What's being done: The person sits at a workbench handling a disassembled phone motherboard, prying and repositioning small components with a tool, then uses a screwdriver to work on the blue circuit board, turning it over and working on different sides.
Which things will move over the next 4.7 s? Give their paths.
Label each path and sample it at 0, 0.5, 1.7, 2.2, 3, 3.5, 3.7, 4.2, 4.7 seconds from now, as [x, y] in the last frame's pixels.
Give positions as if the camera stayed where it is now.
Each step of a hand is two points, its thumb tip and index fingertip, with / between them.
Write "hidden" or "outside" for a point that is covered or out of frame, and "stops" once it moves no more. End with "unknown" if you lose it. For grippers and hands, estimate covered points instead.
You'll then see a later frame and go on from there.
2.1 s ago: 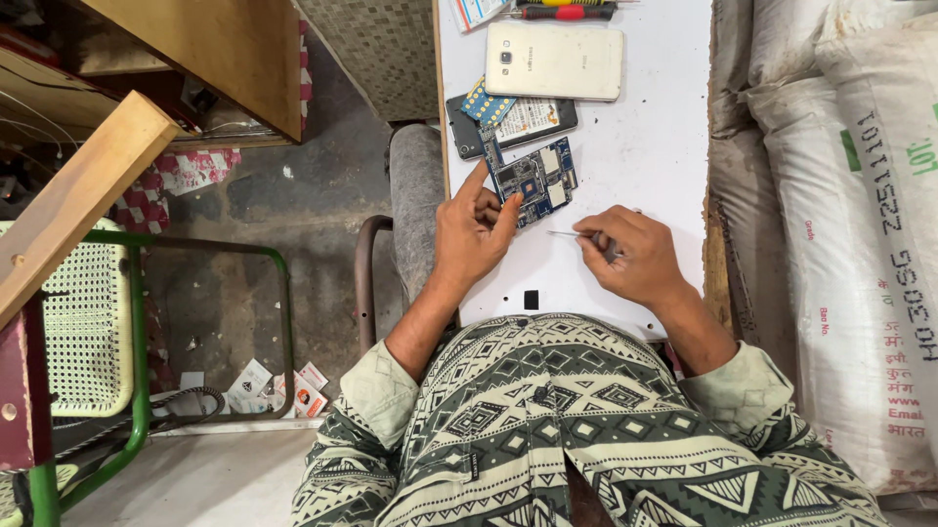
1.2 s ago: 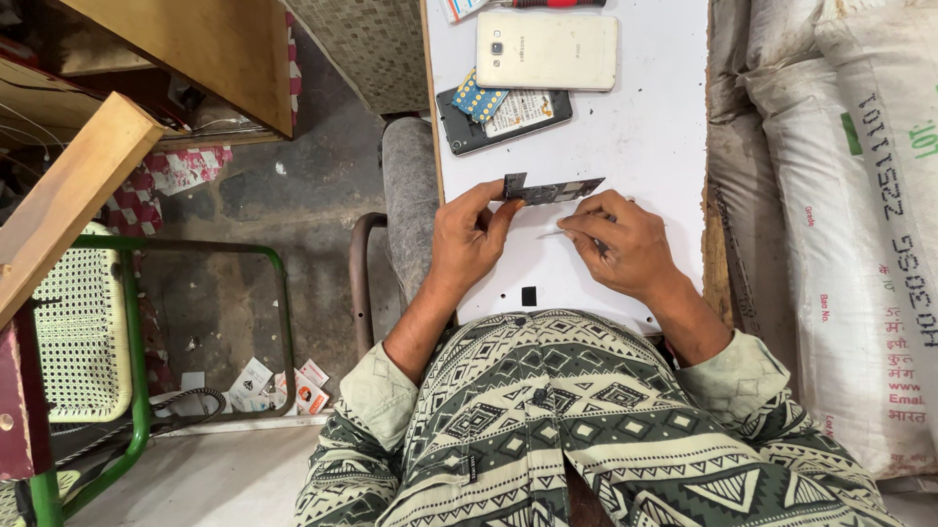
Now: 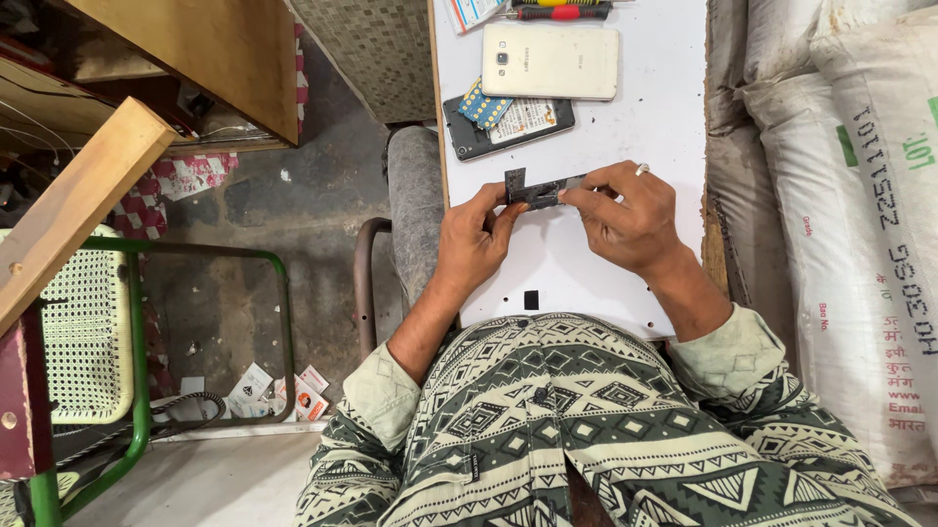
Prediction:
blue phone circuit board: [545, 192] [542, 184] [542, 184] [544, 185] [541, 184] [540, 186] [540, 185] [544, 176] [541, 167]
left hand: [523, 205]/[516, 192] [519, 198]/[515, 188] [521, 199]/[516, 185] [541, 196]/[532, 176] [537, 192]/[536, 182] [537, 192]/[535, 187] [537, 192]/[535, 186] [541, 186]/[531, 176] [538, 182]/[530, 170]
right hand: [581, 193]/[566, 195] [580, 193]/[558, 191] [585, 191]/[557, 188] [577, 197]/[557, 191] [577, 198]/[555, 191] [571, 196]/[555, 194] [574, 197]/[554, 193] [579, 191]/[554, 187] [579, 183]/[554, 180]

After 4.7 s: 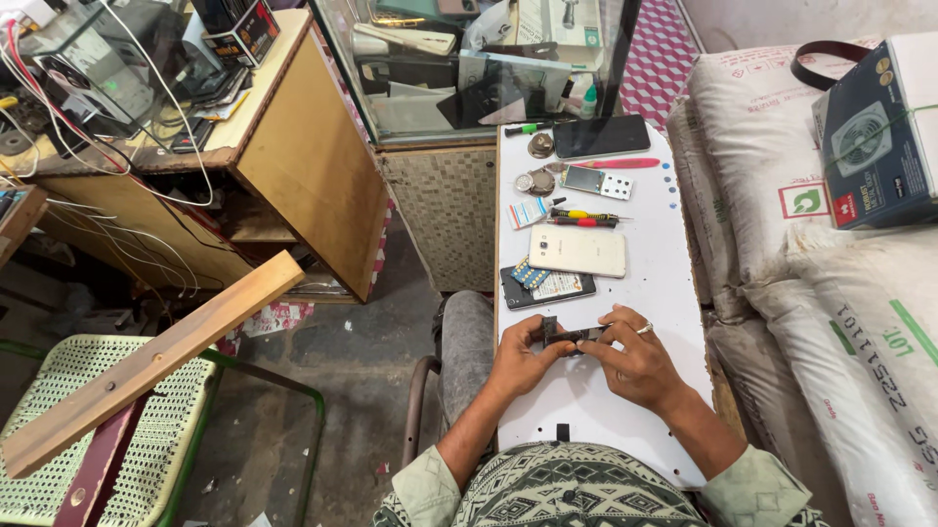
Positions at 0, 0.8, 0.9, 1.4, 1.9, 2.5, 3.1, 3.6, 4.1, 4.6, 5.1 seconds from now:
blue phone circuit board: [573, 335] [573, 348] [573, 347] [575, 351] [587, 347] [571, 352] [562, 357] stops
thin metal scalpel blade: hidden hidden hidden hidden [596, 354] [630, 339] [620, 334] stops
yellow and black screwdriver: [588, 215] [588, 215] [588, 215] [588, 215] [588, 215] [588, 215] [588, 215] [588, 215] [590, 215] [658, 182] [599, 212]
left hand: [571, 347]/[564, 338] [573, 355]/[569, 346] [573, 355]/[569, 345] [573, 358]/[569, 347] [564, 352]/[559, 344] [538, 372]/[555, 356] [516, 364]/[534, 338] [548, 369]/[532, 325] [552, 368]/[540, 329] stops
right hand: [604, 350]/[583, 345] [611, 362]/[588, 353] [611, 362]/[587, 353] [609, 363]/[588, 356] [615, 365]/[601, 361] [634, 350]/[632, 342] [620, 343]/[620, 328] [631, 227]/[622, 219] [600, 215]/[585, 204] [649, 196]/[676, 140] [609, 214]/[599, 199]

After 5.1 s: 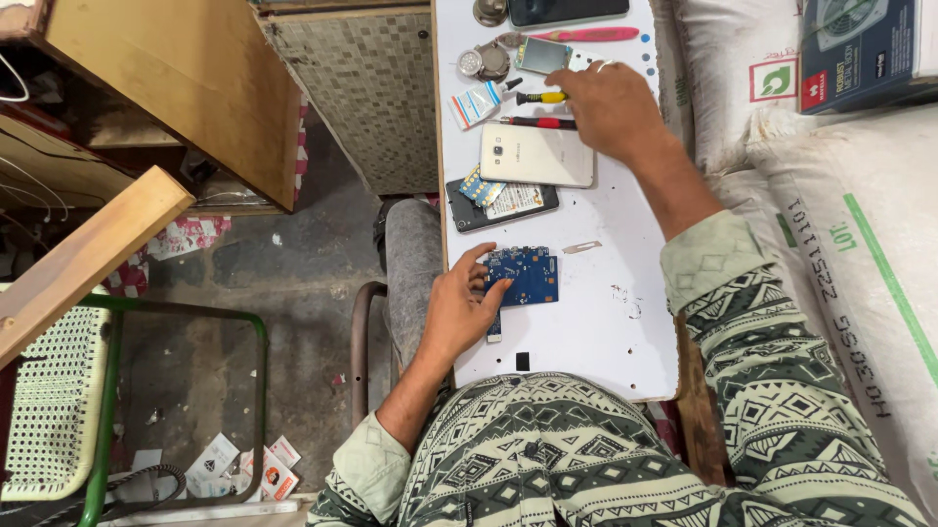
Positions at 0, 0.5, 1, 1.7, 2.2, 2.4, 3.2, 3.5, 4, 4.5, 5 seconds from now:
red and black screwdriver: [544, 123] [543, 121] [560, 110] [605, 112] [572, 292] [573, 300] [576, 309] [566, 309] [563, 308] [532, 287] [542, 295]
right hand: [570, 99]/[559, 80] [550, 127]/[549, 116] [565, 118]/[568, 103] [607, 117]/[601, 104] [571, 298]/[564, 274] [567, 307]/[563, 283] [573, 317]/[567, 296] [563, 317]/[557, 297] [562, 317]/[556, 297] [542, 311]/[542, 296] [534, 297]/[542, 286]

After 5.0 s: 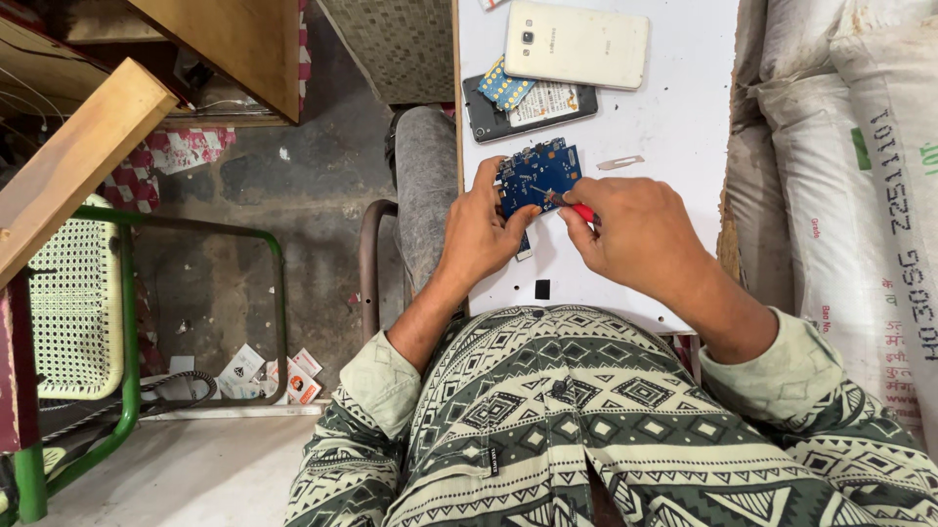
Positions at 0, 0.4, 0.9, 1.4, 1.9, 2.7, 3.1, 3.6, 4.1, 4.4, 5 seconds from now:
red and black screwdriver: [576, 209] [560, 196] [571, 198] [557, 191] [555, 191] [553, 195] [569, 203] [587, 178] [595, 187] [591, 187] [580, 189]
right hand: [564, 213]/[573, 200] [566, 217]/[571, 198] [558, 205]/[569, 197] [564, 207]/[572, 195] [563, 207]/[572, 196] [557, 202]/[571, 196] [556, 202]/[568, 189] [577, 192]/[590, 173] [583, 198]/[594, 180] [580, 197]/[592, 181] [587, 208]/[593, 195]

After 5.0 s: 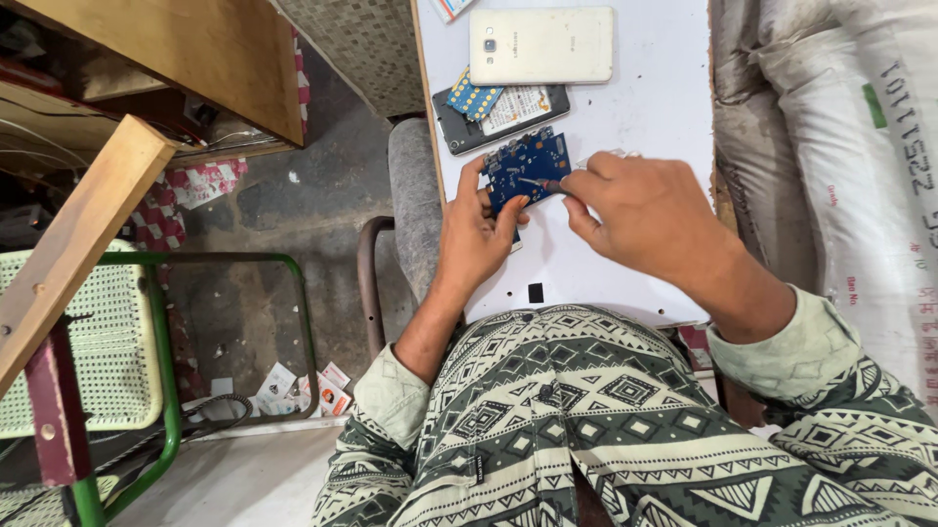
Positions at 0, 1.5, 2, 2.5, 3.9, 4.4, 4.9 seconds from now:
blue phone circuit board: [528, 168] [571, 227] [573, 226] [576, 233] [560, 218] [528, 169] [521, 167]
red and black screwdriver: [557, 186] hidden hidden [637, 193] [608, 173] [614, 164] [592, 211]
left hand: [521, 200]/[491, 155] [535, 243]/[527, 253] [516, 237]/[519, 245] [538, 242]/[540, 240] [519, 243]/[535, 225] [529, 196]/[494, 156] [519, 202]/[482, 147]
right hand: [566, 204]/[571, 191] [608, 218]/[603, 212] [619, 200]/[607, 196] [637, 205]/[605, 187] [609, 188]/[585, 178] [609, 181]/[587, 141] [584, 222]/[571, 186]

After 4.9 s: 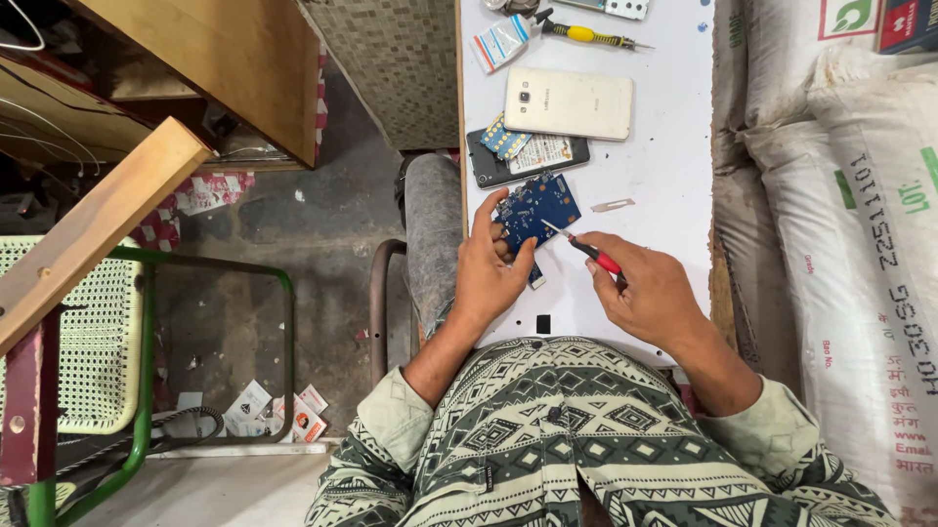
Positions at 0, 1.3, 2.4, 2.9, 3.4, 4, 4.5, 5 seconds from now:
red and black screwdriver: [599, 258] [570, 224] [586, 201] [568, 222] hidden hidden [566, 229] [608, 243]
right hand: [591, 266]/[582, 232] [590, 240]/[577, 226] [588, 213]/[580, 208] [578, 229]/[575, 221] [578, 238]/[574, 228] [575, 240]/[574, 229] [576, 252]/[574, 235] [594, 248]/[595, 235]

